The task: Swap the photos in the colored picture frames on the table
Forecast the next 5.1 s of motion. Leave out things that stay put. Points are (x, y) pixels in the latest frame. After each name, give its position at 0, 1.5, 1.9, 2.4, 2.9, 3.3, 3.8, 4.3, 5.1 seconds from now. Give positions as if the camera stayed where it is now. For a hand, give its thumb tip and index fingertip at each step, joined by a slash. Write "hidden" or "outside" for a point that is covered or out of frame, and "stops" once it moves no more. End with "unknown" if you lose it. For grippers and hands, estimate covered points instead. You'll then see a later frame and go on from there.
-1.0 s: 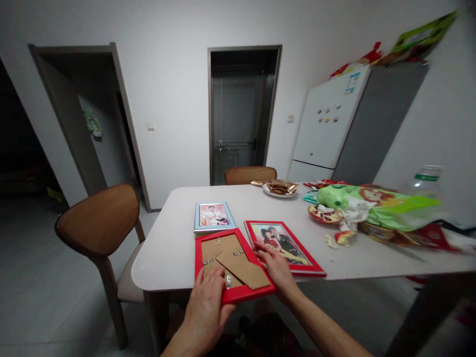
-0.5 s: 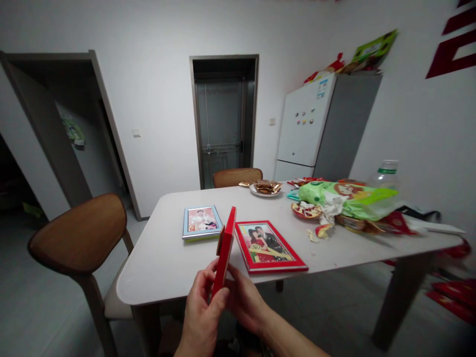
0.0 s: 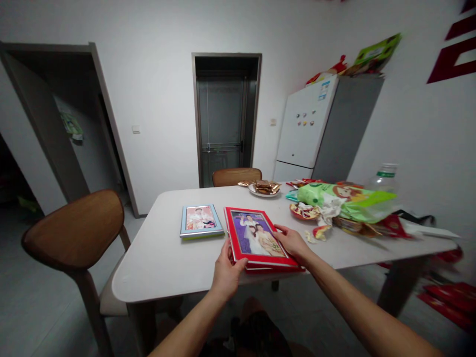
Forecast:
red picture frame with purple wedding photo: (257, 236) (263, 244) stops
light blue picture frame: (201, 219) (187, 247) (181, 260) (199, 269) (204, 275) stops
brown backing board with stand: hidden hidden (180, 257) (197, 266) (199, 272) stops
pink photo with cream paper insert: (201, 218) (186, 245) hidden hidden hidden hidden hidden hidden hidden
left hand: (245, 258)/(233, 235) (208, 260)/(213, 246) (170, 247)/(167, 233) (186, 294)/(171, 271) (191, 315)/(183, 283) (194, 324)/(192, 300) (193, 325)/(190, 307) stops
right hand: (272, 232)/(271, 225) (219, 259)/(212, 246) (202, 261)/(201, 242) (209, 285)/(204, 261) (214, 288)/(202, 270) (227, 262)/(221, 261) (206, 268)/(204, 268) (191, 268)/(192, 271) (211, 298)/(204, 290)

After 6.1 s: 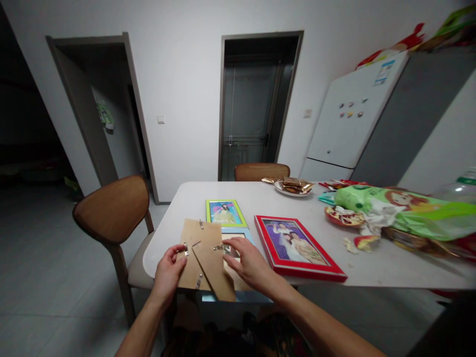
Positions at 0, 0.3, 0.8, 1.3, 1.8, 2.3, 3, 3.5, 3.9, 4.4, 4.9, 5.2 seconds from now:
light blue picture frame: (237, 264) (233, 264) (233, 263) (241, 255) (235, 262) (233, 264) stops
brown backing board with stand: (204, 258) (180, 259) (181, 263) (176, 265) stops
pink photo with cream paper insert: hidden (232, 261) (232, 261) (235, 251) (196, 254) (203, 260) (212, 235) (233, 249) (235, 258) (232, 258) (236, 258) (236, 259)
left hand: (189, 257)/(185, 248) (167, 259)/(165, 250) (191, 270)/(192, 255) (250, 286)/(243, 254) (184, 267)/(180, 251) (189, 277)/(184, 262) (201, 261)/(208, 242) (212, 261)/(207, 248) (226, 294)/(223, 267) (231, 305)/(227, 273) (232, 314)/(227, 273) (232, 315)/(226, 270)
right hand: (228, 256)/(224, 244) (250, 262)/(248, 252) (254, 255)/(250, 234) (252, 241)/(250, 222) (254, 252)/(249, 243) (252, 256)/(248, 248) (221, 237)/(223, 222) (247, 241)/(242, 231) (248, 245)/(239, 239) (243, 246)/(238, 244) stops

